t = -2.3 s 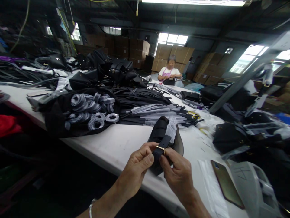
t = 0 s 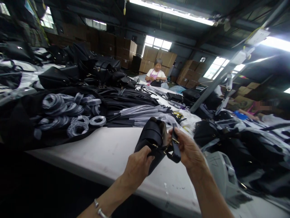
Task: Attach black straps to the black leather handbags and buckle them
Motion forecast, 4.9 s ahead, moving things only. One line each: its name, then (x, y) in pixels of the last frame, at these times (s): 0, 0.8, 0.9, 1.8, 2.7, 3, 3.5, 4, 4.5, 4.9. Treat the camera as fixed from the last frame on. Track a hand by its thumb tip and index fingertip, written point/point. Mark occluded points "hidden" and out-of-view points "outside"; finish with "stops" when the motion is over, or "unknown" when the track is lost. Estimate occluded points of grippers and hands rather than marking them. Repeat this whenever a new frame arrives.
black leather handbag: (151, 142) (149, 135) (148, 135) (148, 135) (151, 135) (150, 134) (149, 148) (151, 144) (151, 141) (152, 140)
plastic-wrapped black buckle strap: (174, 138) (169, 128) (170, 125) (167, 119) (168, 119) (169, 117) (171, 122) (173, 120) (172, 119) (175, 119)
left hand: (149, 155)/(151, 158) (159, 150)/(158, 137) (170, 151)/(169, 136) (163, 136)/(164, 147) (159, 146)/(159, 149) (163, 150)/(162, 146) (147, 139)/(151, 140) (147, 157)/(147, 157) (151, 153)/(149, 156) (150, 152)/(150, 142)
right hand: (175, 127)/(171, 131) (168, 124)/(167, 129) (172, 124)/(174, 126) (170, 131)/(169, 133) (168, 139)/(167, 144) (168, 141)/(167, 145) (166, 144)/(168, 146) (155, 146)/(156, 153) (155, 147)/(157, 152) (155, 146)/(157, 149)

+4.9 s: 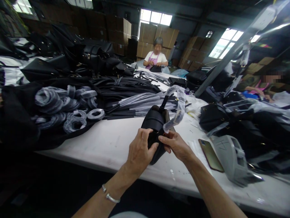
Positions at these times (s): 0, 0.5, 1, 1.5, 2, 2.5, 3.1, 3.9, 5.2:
black leather handbag: (155, 130) (154, 131) (155, 130) (155, 131) (156, 131) (156, 131) (156, 130) (154, 140) (154, 137)
plastic-wrapped black buckle strap: (180, 105) (180, 107) (180, 108) (179, 109) (181, 110) (184, 112) (184, 118) (174, 111) (179, 112)
left hand: (154, 143)/(152, 132) (154, 142)/(154, 138) (152, 142)/(155, 139) (151, 143)/(155, 141) (153, 143)/(154, 142) (153, 143)/(155, 142) (154, 144)/(156, 143) (152, 142)/(153, 136) (129, 169)/(128, 160)
right hand: (159, 137)/(161, 139) (158, 142)/(157, 140) (158, 142)/(157, 139) (158, 143)/(158, 143) (158, 143)/(158, 144) (156, 145)/(157, 141) (158, 145)/(158, 147) (169, 139)/(166, 138) (214, 164)/(210, 165)

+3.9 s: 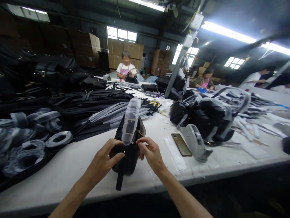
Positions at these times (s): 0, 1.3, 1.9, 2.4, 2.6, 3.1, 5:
translucent plastic sleeve: hidden hidden hidden (178, 156) (153, 181) (132, 197) (103, 215)
left hand: (122, 152)/(123, 145) (102, 191)/(102, 181) (109, 195)/(110, 185) (128, 209)/(133, 207) (150, 198)/(151, 184) (141, 186)/(142, 197) (103, 211)/outside
right hand: (138, 143)/(137, 143) (184, 152)/(182, 154) (179, 158)/(182, 159) (181, 161)/(179, 162) (164, 186)/(161, 191) (150, 191)/(148, 184) outside

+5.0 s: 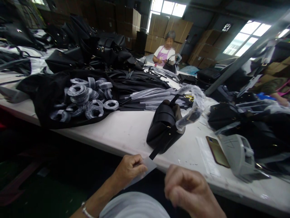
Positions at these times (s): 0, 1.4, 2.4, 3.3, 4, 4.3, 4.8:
black leather handbag: (165, 128) (165, 128) (165, 128) (167, 123) stops
translucent plastic sleeve: (144, 169) (133, 172) (146, 171) (159, 149) (163, 140) (163, 140) (159, 154)
left hand: (145, 167)/(142, 173) (134, 168)/(132, 175) (148, 165)/(148, 167) (163, 135)/(162, 139) (162, 142)/(165, 143) (163, 147)/(169, 143) (147, 165)/(147, 170)
right hand: (169, 194)/(172, 204) (151, 158)/(151, 160) (155, 157)/(152, 160) (171, 140)/(164, 142) (167, 134)/(167, 143) (166, 133)/(167, 145) (169, 132)/(168, 144)

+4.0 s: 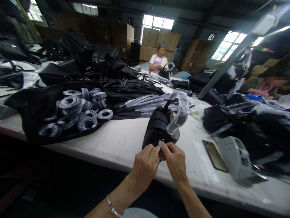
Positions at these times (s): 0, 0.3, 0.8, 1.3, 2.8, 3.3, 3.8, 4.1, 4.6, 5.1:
translucent plastic sleeve: (158, 148) (157, 148) (154, 165) (156, 159) (156, 155) (157, 152) (156, 151) (154, 160) (155, 163) (155, 160)
piece of clear tape: hidden hidden hidden hidden hidden (176, 166) (161, 148) (161, 151) (161, 150) (158, 150)
left hand: (157, 151)/(160, 152) (158, 156)/(163, 151) (142, 178)/(143, 183) (163, 146)/(162, 154) (162, 147)/(160, 153) (161, 148)/(160, 156) (158, 147)/(159, 157) stops
right hand: (161, 142)/(162, 152) (160, 141)/(162, 153) (163, 140)/(163, 152) (171, 142)/(169, 151) unknown

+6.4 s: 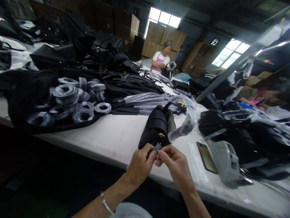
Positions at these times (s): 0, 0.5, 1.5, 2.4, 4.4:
black leather handbag: (157, 128) (157, 129) (157, 128) (157, 128) (146, 138)
plastic-wrapped black buckle strap: (189, 117) (189, 117) (189, 117) (189, 117) (153, 108)
translucent plastic sleeve: (156, 150) (156, 151) (156, 151) (151, 157) hidden
left hand: (155, 151)/(156, 155) (155, 152)/(156, 154) (156, 149)/(155, 158) (155, 145)/(155, 157) (134, 150)/(129, 146)
right hand: (160, 150)/(160, 155) (159, 150)/(161, 152) (160, 150)/(161, 156) (158, 149)/(157, 153) (175, 145)/(171, 151)

